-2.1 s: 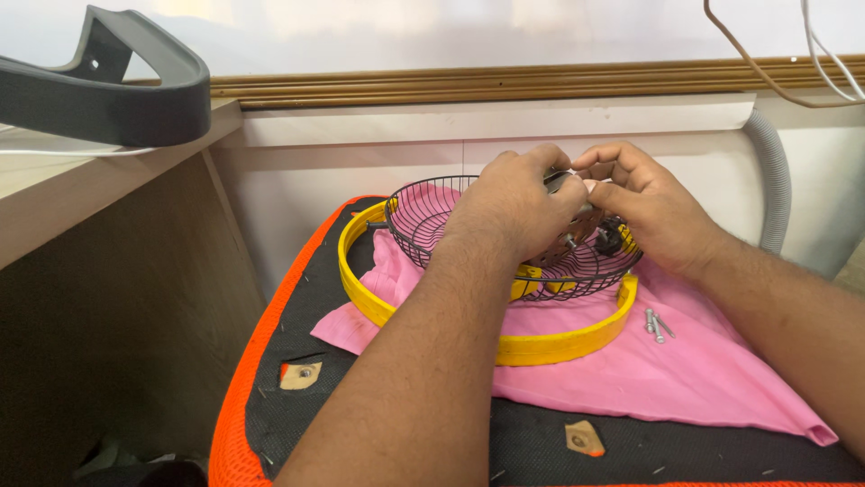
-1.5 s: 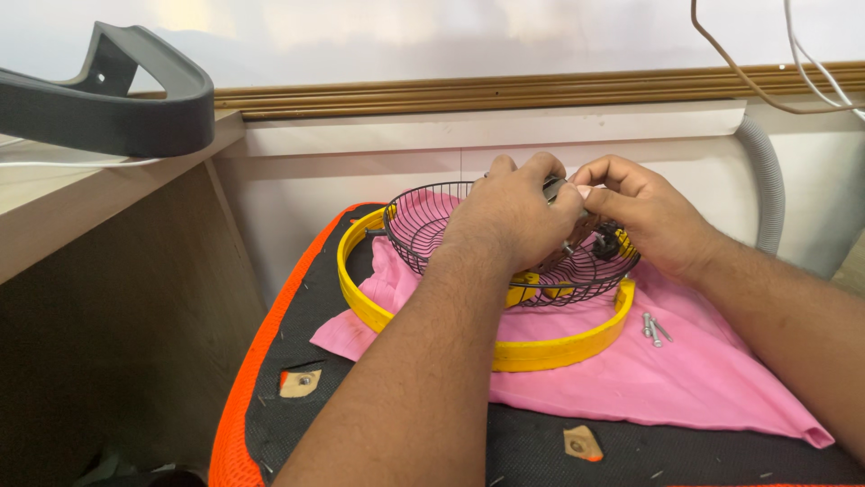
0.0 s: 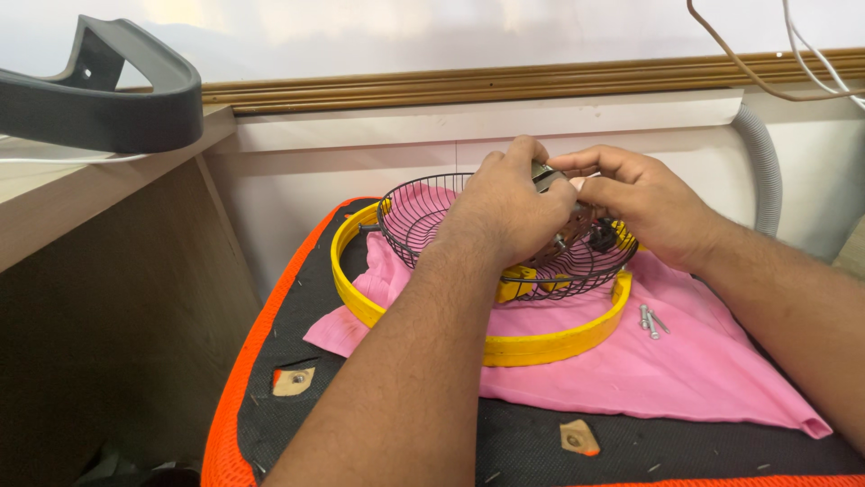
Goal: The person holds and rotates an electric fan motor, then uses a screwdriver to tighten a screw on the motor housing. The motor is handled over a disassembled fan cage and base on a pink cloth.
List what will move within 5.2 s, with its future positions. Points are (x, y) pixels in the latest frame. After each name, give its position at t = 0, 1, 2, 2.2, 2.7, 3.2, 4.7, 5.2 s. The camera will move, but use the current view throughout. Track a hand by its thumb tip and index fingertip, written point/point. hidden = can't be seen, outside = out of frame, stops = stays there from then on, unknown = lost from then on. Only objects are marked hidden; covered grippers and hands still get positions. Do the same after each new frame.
metal electric fan motor: (554, 214) (550, 214) (544, 214) (535, 212) (530, 207) (538, 211) (544, 202) (544, 202)
left hand: (562, 190)/(536, 155) (552, 186)/(532, 156) (550, 180)/(522, 155) (546, 169)/(506, 160) (495, 169)/(487, 168) (515, 183)/(506, 178) (522, 183)/(514, 192) (521, 182)/(510, 183)
right hand: (581, 186)/(553, 171) (576, 183)/(552, 174) (570, 177)/(556, 166) (560, 167)/(549, 175) (534, 154)/(531, 164) (531, 187)/(537, 169) (532, 231)/(536, 170) (532, 230)/(537, 171)

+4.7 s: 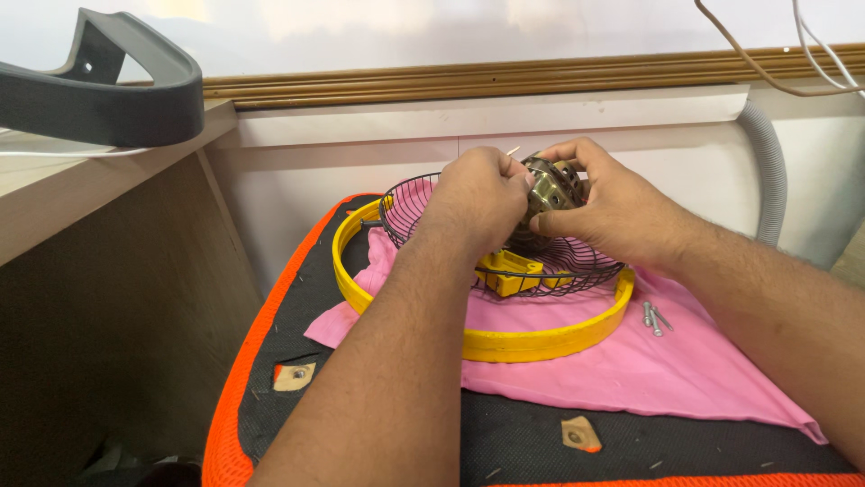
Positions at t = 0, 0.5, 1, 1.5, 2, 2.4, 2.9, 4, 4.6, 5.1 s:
left hand: (525, 179)/(517, 189) (524, 178)/(514, 180) (518, 186)/(521, 174) (518, 176)/(531, 177) (519, 183)/(533, 183) (513, 184)/(530, 183) (521, 181)/(517, 182) (525, 173)/(514, 186) stops

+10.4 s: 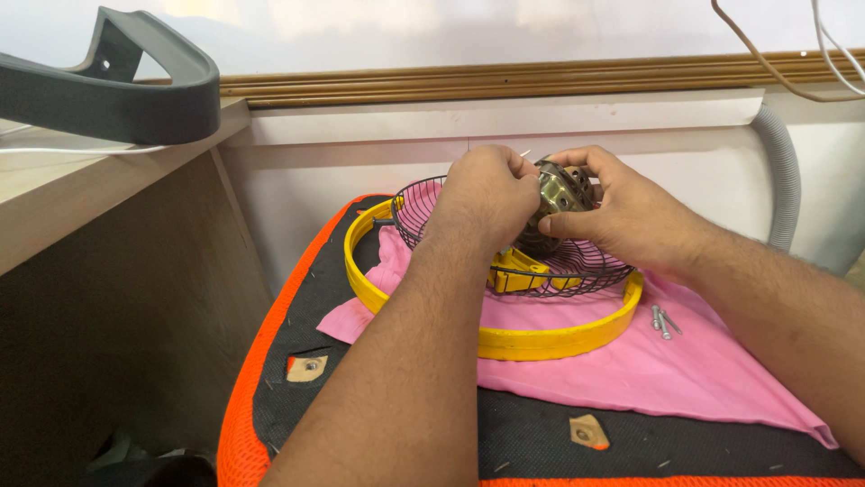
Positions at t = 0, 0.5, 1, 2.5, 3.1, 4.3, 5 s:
left hand: (527, 171)/(521, 177) (530, 176)/(528, 177) (528, 179)/(525, 179) (535, 177)/(549, 169) (536, 181)/(538, 179) (540, 183)/(522, 192) (537, 180)/(522, 184)

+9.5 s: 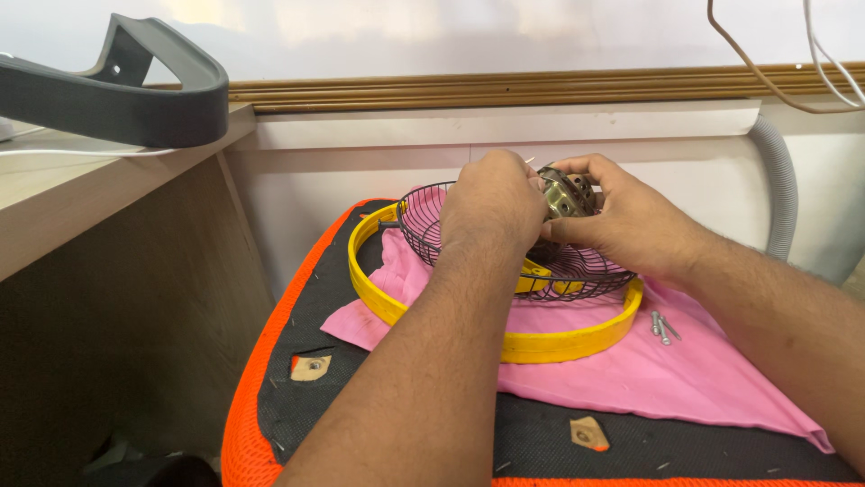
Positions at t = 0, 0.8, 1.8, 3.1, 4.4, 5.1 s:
left hand: (537, 182)/(531, 186) (550, 184)/(531, 186) (544, 200)/(531, 194) (542, 202)/(533, 192) (544, 211)/(526, 206) (554, 223)/(516, 189)

